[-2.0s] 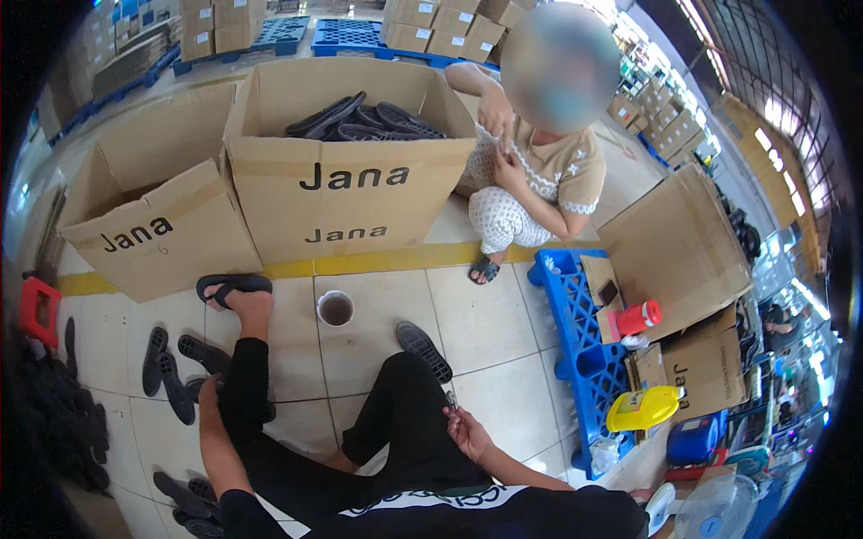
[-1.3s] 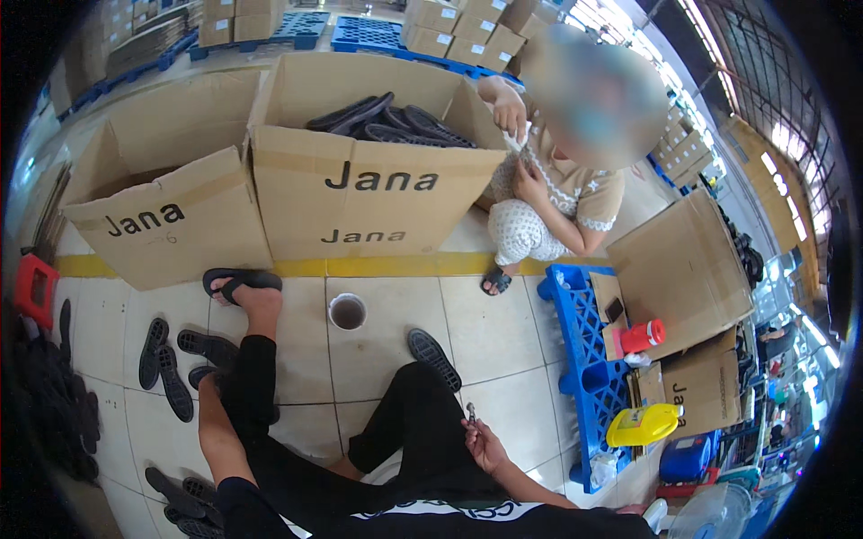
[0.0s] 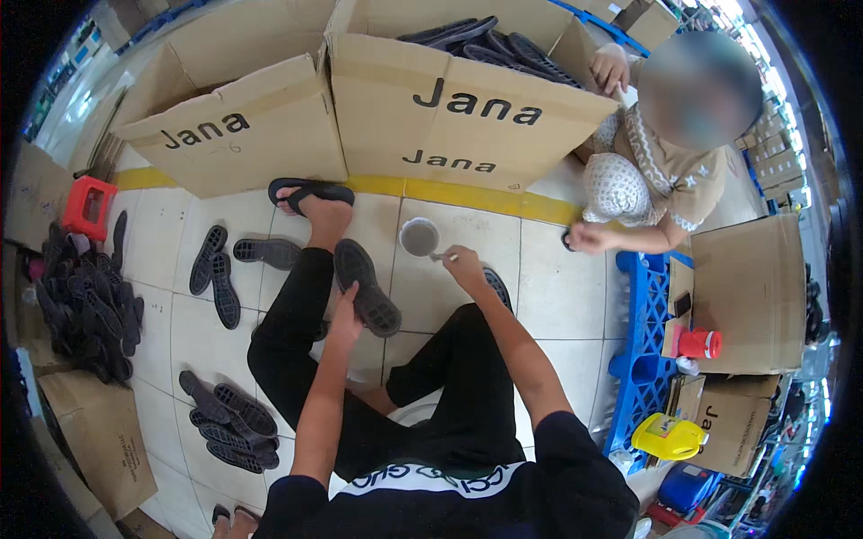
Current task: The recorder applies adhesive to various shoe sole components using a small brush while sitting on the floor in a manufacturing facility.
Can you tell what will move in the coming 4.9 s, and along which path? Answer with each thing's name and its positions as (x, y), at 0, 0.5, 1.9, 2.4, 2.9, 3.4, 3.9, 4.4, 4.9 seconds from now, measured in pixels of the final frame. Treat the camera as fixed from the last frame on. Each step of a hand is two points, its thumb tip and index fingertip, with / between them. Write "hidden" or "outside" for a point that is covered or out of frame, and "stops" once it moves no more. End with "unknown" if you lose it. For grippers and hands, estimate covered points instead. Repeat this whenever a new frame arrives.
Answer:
small glue brush: (440, 256) (435, 234) (435, 219) (412, 265) (420, 289) (410, 382) (454, 348) (406, 301) (400, 292)
black shoe sole: (367, 287) (371, 298) (368, 296) (395, 299) (409, 312) (383, 319) (391, 323) (409, 338) (404, 334)
left hand: (357, 282)/(356, 273) (363, 290)/(354, 284) (362, 283)/(367, 280) (361, 306)/(400, 293) (374, 335)/(406, 309) (336, 345)/(396, 318) (328, 347)/(391, 316) (349, 366)/(413, 337) (349, 363)/(409, 335)
right hand: (444, 258)/(447, 257) (433, 236)/(436, 238) (449, 225)/(450, 224) (433, 266)/(422, 269) (441, 289)/(428, 290) (431, 384)/(430, 378) (470, 367)/(470, 356) (439, 323)/(428, 308) (425, 312)/(420, 299)

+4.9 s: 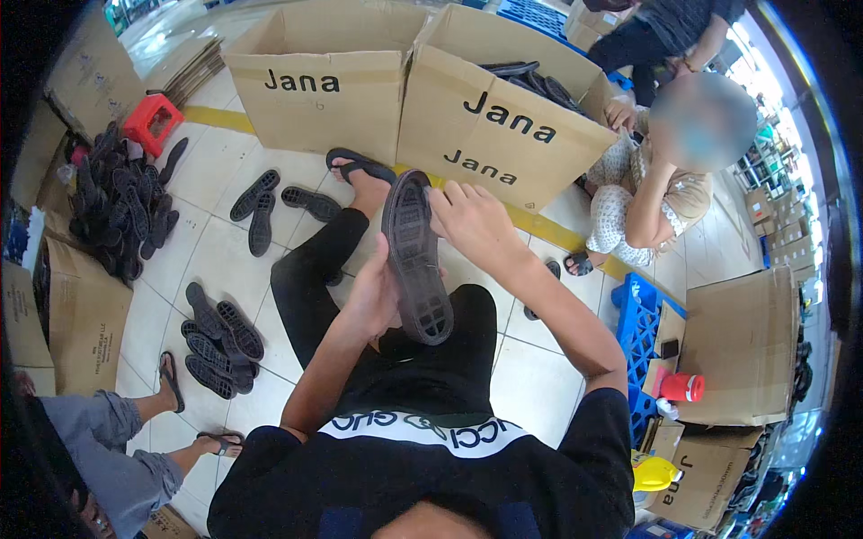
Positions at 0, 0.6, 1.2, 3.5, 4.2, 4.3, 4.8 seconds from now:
small glue brush: (429, 194) (431, 301) (399, 277) (468, 238) (465, 238) (464, 237) (464, 199)
black shoe sole: (417, 256) (391, 233) (388, 235) (497, 254) stops
black shoe sole: (311, 203) (311, 203) (311, 203) (305, 214) (283, 272) (316, 269) (358, 259)
left hand: (377, 232)/(425, 231) (344, 213)/(395, 207) (341, 215)/(395, 206) (289, 244)/(278, 224) (270, 282)/(283, 283) (299, 278)/(314, 280) (331, 263)/(358, 264)
right hand: (442, 216)/(441, 201) (451, 317)/(448, 303) (435, 300)/(424, 288) (472, 238)/(472, 238) (470, 236)/(471, 239) (472, 235)/(472, 239) (467, 204)/(470, 204)

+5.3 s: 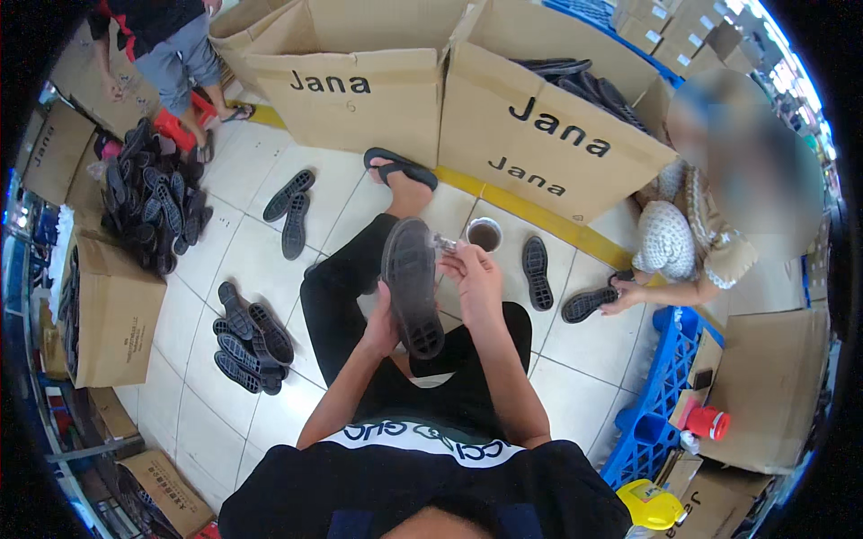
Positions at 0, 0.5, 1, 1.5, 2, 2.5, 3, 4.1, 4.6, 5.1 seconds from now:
small glue brush: (448, 245) (455, 264) (433, 357) (474, 258) (457, 240) (459, 275) (434, 361) (464, 349) (597, 399) (559, 363)
black shoe sole: (413, 286) (435, 358) (393, 402) (429, 404) (416, 414) (408, 384) (368, 375) (481, 321) (592, 355) (592, 355)
left hand: (376, 280)/(424, 274) (391, 305)/(434, 287) (362, 280)/(428, 267) (395, 287)/(458, 286) (392, 293)/(457, 292) (396, 280)/(447, 278) (362, 259)/(418, 253) (405, 246)/(453, 249) (547, 324)/(550, 330) (367, 249)/(370, 236)
right hand: (465, 243)/(453, 248) (475, 261)/(463, 264) (449, 358)/(448, 353) (491, 288)/(492, 271) (492, 273)/(475, 252) (465, 299)/(473, 282) (455, 375)/(455, 365) (485, 369)/(480, 359) (596, 408)/(597, 407) (559, 364)/(557, 365)

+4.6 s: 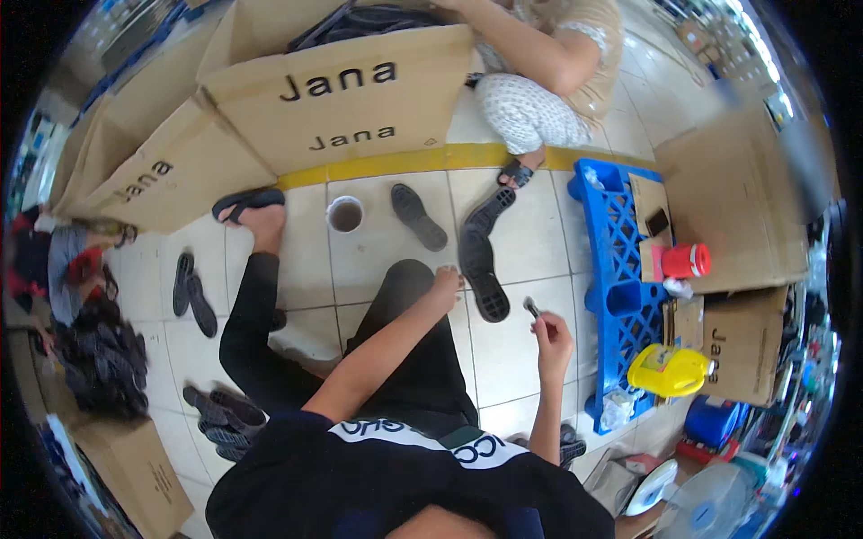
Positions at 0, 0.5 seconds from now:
small glue brush: (533, 310) (485, 290)
left hand: (449, 261)/(458, 264) (264, 287)/(261, 275)
right hand: (536, 321)/(537, 318) (485, 291)/(485, 292)

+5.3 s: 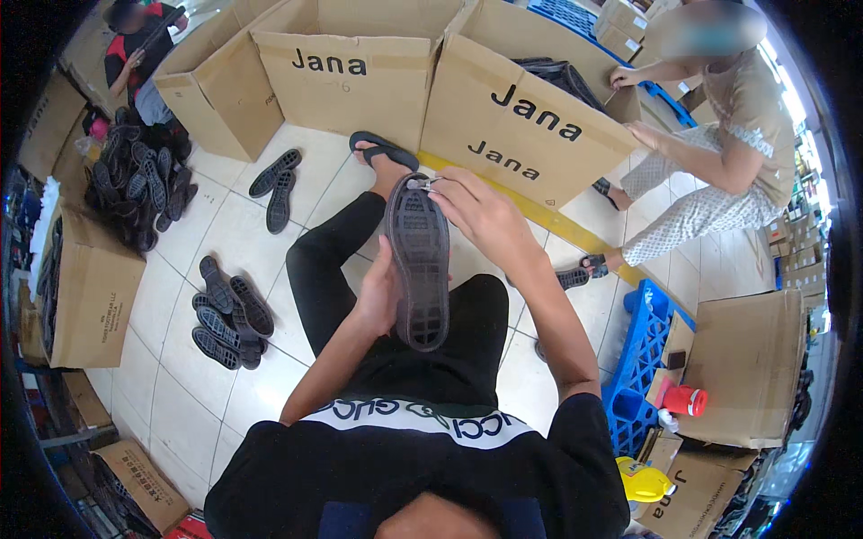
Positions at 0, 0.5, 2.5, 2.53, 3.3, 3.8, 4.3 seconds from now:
small glue brush: (426, 186) (437, 190) (420, 296) (425, 295) (570, 394) (515, 370) (471, 245)
black shoe sole: (418, 261) (422, 264) (380, 221) (381, 220) (517, 323) stops
black shoe sole: (279, 202) (279, 202) (279, 202) (279, 202) (279, 202) (279, 202) (250, 221)
left hand: (379, 233)/(435, 234) (386, 235)/(439, 241) (346, 200)/(398, 196) (347, 198)/(399, 196) (511, 293)/(511, 308) (336, 227)/(341, 223) (264, 242)/(265, 241)
right hand: (441, 200)/(442, 189) (450, 211)/(452, 198) (447, 307)/(438, 292) (451, 312)/(443, 297) (569, 403)/(566, 402) (521, 375)/(515, 372) (491, 254)/(492, 255)

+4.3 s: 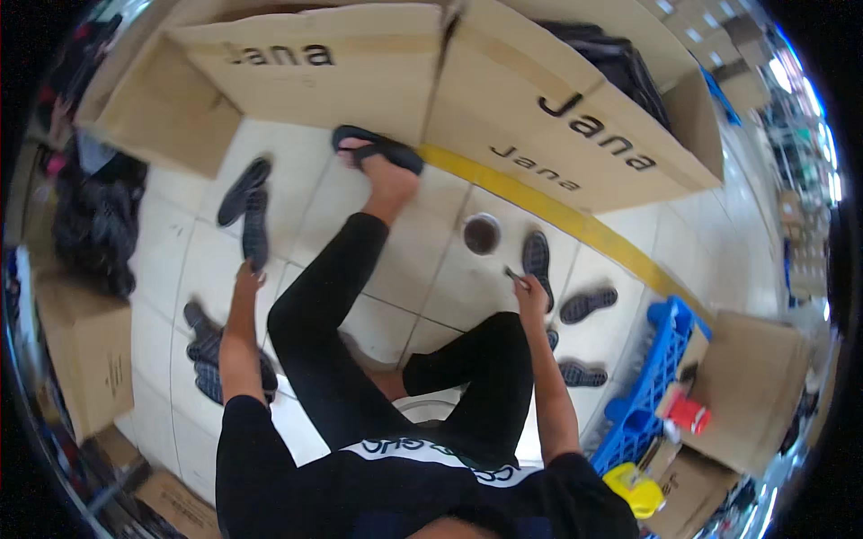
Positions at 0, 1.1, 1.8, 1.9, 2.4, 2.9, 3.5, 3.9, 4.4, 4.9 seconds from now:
small glue brush: (514, 276) (524, 238) (512, 232) (499, 225) (453, 377) (447, 396) (432, 464) (466, 422) (435, 381) (443, 423)
black shoe sole: (255, 230) (313, 413) (383, 415) (385, 411) (423, 391) (430, 400) (377, 373) (409, 389) (426, 403) (402, 372)
left hand: (273, 254)/(275, 250) (249, 375)/(281, 362) (337, 393)/(403, 381) (337, 390)/(402, 374) (368, 387)/(436, 364) (380, 399)/(443, 376) (299, 381)/(393, 355) (326, 392)/(426, 367) (351, 405)/(450, 386) (324, 380)/(419, 355)
right hand: (536, 290)/(537, 290) (533, 241)/(534, 242) (517, 234)/(517, 233) (511, 235)/(505, 236) (482, 378)/(468, 384) (463, 399)/(456, 403) (451, 468)/(454, 462) (484, 435)/(489, 430) (456, 396)/(457, 397) (467, 432)/(465, 425)

